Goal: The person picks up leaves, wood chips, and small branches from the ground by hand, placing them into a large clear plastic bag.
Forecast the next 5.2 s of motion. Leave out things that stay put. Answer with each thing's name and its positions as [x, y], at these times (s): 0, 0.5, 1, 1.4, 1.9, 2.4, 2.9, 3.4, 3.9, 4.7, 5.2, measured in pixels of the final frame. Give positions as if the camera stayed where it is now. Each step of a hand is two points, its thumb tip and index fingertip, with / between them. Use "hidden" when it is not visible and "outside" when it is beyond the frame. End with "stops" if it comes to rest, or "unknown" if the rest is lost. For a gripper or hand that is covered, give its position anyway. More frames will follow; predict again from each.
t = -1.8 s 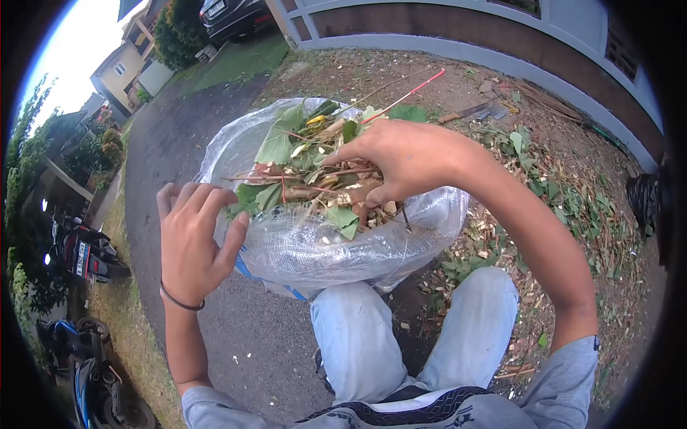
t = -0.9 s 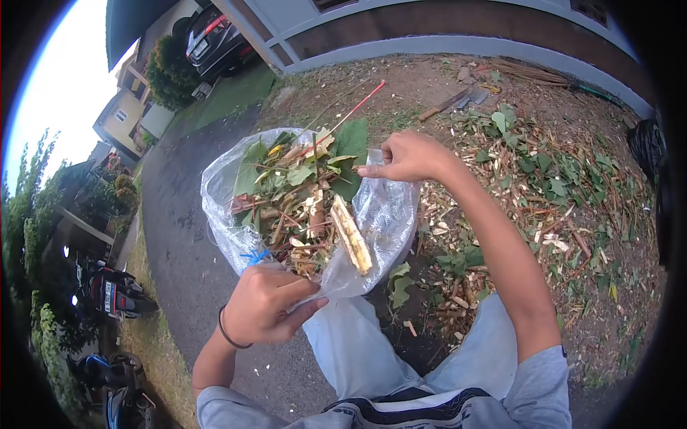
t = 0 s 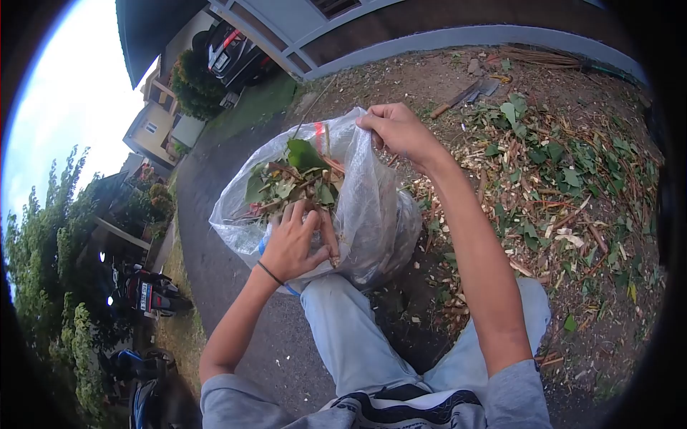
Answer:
large clear plastic sack: [327, 204] [339, 207] [338, 209] [327, 215] [323, 215] [325, 221] [326, 198] [361, 189] [315, 232] [338, 220] [334, 211]
thin red twig: [341, 109] [341, 109] [341, 109] [341, 109] [341, 109] [341, 109] [341, 109] [341, 129] [258, 201] [298, 166] [324, 142]
left hand: [333, 249]/[317, 218] [321, 232]/[308, 205] [290, 176]/[299, 153] [312, 206]/[310, 174] [299, 255]/[287, 247] [278, 285]/[281, 272] [257, 282]/[264, 251] [339, 160]/[333, 142] [285, 193]/[284, 186] [310, 184]/[315, 154] [316, 169]/[328, 181]
right hand: [356, 120]/[360, 134] [365, 126]/[372, 141] [365, 131]/[372, 141] [342, 155]/[338, 134] [372, 192]/[369, 184] [349, 182]/[354, 166] [358, 147]/[385, 140] [277, 236]/[285, 227] [321, 168]/[335, 165] [390, 156]/[402, 147] [388, 105]/[393, 113]

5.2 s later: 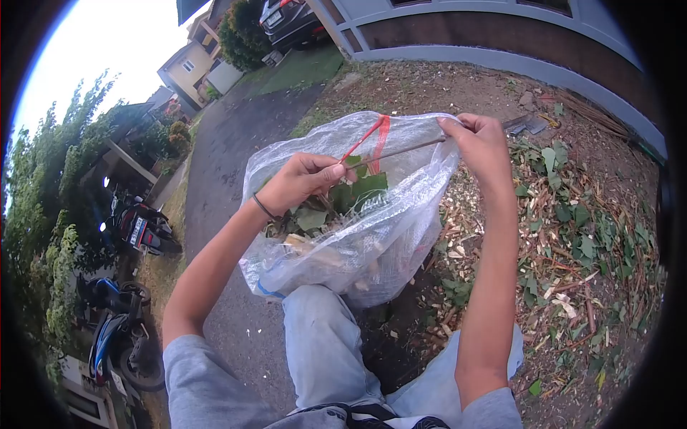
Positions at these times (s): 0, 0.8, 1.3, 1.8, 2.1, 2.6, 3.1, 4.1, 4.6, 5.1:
large clear plastic sack: [349, 214] [340, 221] [346, 206] [337, 207] [339, 225] [304, 220] [304, 229] [318, 237] [331, 215] [329, 211]
thin red twig: [361, 140] [378, 176] [397, 153] [371, 196] stops
left hand: [343, 167]/[351, 182] [373, 177]/[372, 176] [382, 163]/[377, 162] [266, 185]/[244, 148] [222, 250]/[216, 233] [190, 189]/[178, 174] [260, 273]/[265, 246] [236, 173]/[225, 171] [217, 50]/[227, 50] unknown
right hand: [443, 120]/[445, 131] [392, 112]/[387, 137] [444, 87]/[430, 91] [444, 82]/[435, 84] [463, 84]/[457, 89] [421, 77]/[432, 107] [400, 88]/[425, 126] [419, 81]/[447, 126] [411, 91]/[433, 131] unknown

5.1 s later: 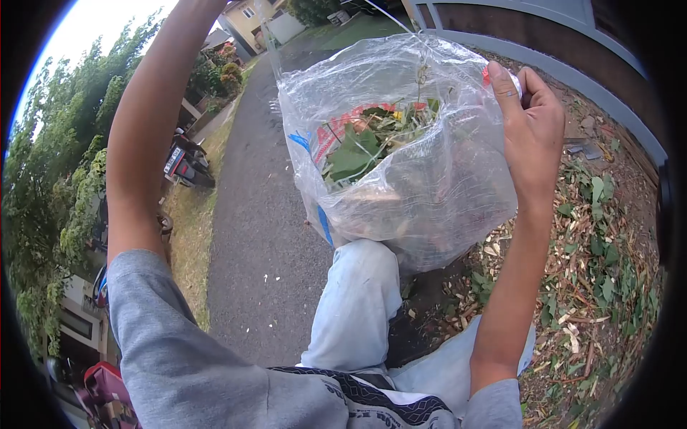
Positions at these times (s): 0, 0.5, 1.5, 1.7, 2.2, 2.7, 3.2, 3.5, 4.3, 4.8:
large clear plastic sack: [413, 164] [410, 160] [407, 177] [404, 193] [408, 173] [397, 164] [360, 138] [334, 120] [351, 164] [363, 167]

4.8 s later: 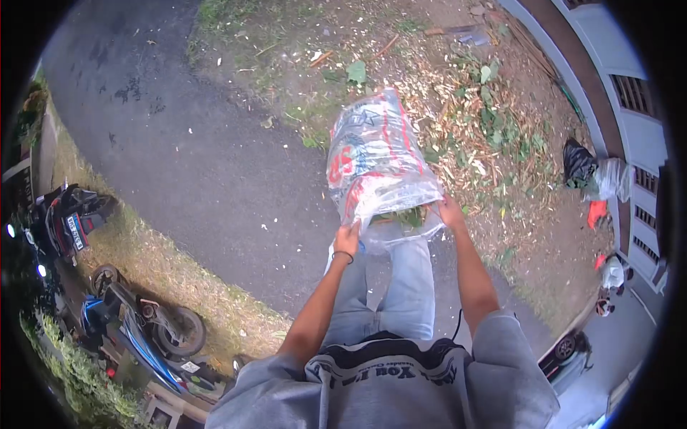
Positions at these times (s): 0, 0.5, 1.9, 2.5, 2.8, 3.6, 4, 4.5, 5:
large clear plastic sack: [378, 166] [385, 171] [380, 175] [381, 168] [391, 147] [380, 153] [379, 160] [402, 144] [395, 109]
left hand: [358, 220]/[356, 233] [350, 229]/[348, 241] [349, 226]/[346, 229] [353, 236]/[350, 241] [348, 200]/[347, 204] [331, 233]/[331, 228] [337, 225]/[337, 226] [340, 200]/[342, 206] [312, 148]/[318, 149]
right hand: [437, 201]/[442, 196] [434, 212]/[437, 212] [424, 225]/[430, 221] [434, 216]/[432, 221] [450, 179]/[449, 189] [435, 205]/[440, 207] [430, 213]/[435, 217] [461, 181]/[459, 191] [453, 109]/[451, 116]

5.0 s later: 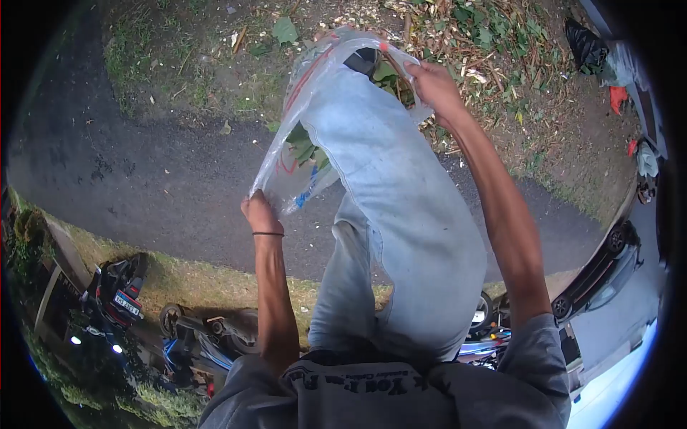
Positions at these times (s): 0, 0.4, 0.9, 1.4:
large clear plastic sack: [320, 97] [283, 92] [301, 116] [302, 140]
left hand: [253, 188]/[261, 183] [247, 168]/[253, 170] [304, 74]/[288, 59] [257, 111]/[256, 112]
right hand: [404, 57]/[405, 70] [349, 26]/[363, 36] [380, 81]/[387, 84] [385, 102]/[390, 104]

